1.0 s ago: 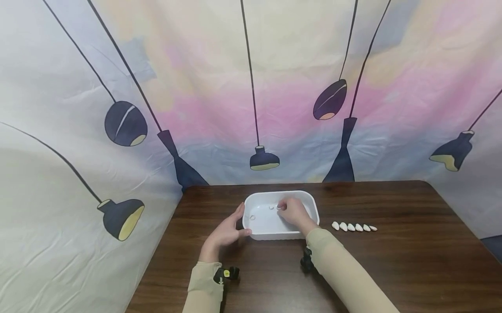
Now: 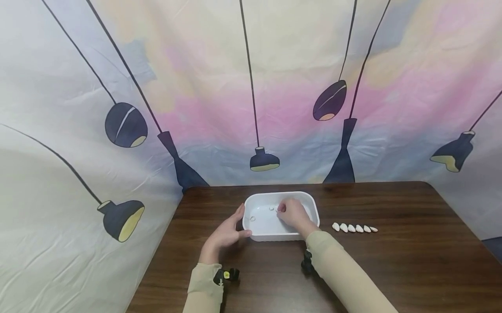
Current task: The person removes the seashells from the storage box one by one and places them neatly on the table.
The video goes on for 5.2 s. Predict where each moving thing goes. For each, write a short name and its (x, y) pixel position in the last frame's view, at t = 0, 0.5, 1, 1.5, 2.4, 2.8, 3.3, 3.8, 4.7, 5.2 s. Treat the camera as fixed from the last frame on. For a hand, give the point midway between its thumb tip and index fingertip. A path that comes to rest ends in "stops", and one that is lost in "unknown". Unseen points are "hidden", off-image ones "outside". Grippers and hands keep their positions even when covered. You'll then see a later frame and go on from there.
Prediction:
small white seashell: (278, 210) (278, 210) (277, 211) (278, 211) (324, 200) (382, 216) (384, 228) stops
right hand: (273, 214) (272, 213) (272, 214) (272, 215) (317, 200) (376, 217) (378, 229) stops

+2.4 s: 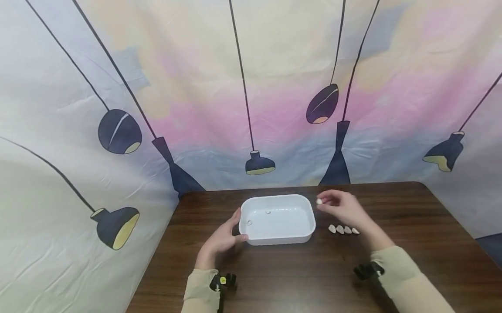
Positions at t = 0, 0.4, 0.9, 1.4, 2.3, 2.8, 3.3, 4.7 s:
small white seashell: (319, 202) (377, 217) (379, 229) stops
right hand: (313, 203) (371, 218) (374, 230) (372, 231) (371, 231) (371, 231) (372, 231) (265, 214)

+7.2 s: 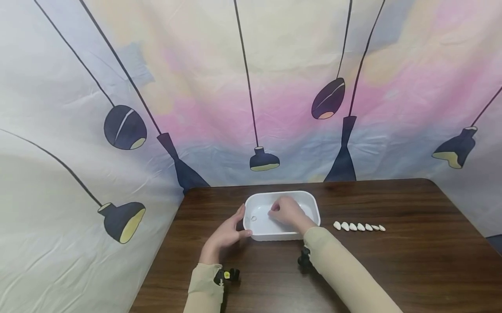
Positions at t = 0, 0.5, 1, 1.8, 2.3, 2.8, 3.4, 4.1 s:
small white seashell: (271, 211) (281, 203) (292, 202) (339, 202) (388, 215) (392, 227) (389, 229) (389, 229)
right hand: (265, 214) (274, 204) (285, 203) (333, 203) (381, 217) (387, 227) (384, 229) (374, 212)

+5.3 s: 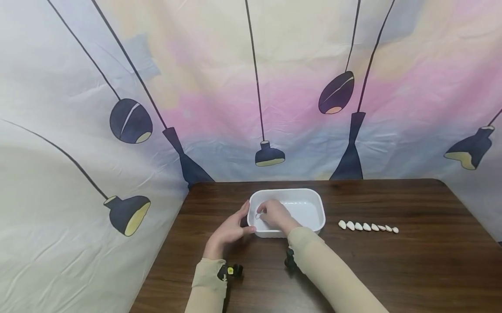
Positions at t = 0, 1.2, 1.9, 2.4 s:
small white seashell: (258, 216) (279, 203) (359, 207) (401, 222)
right hand: (253, 216) (272, 205) (353, 208) (394, 224)

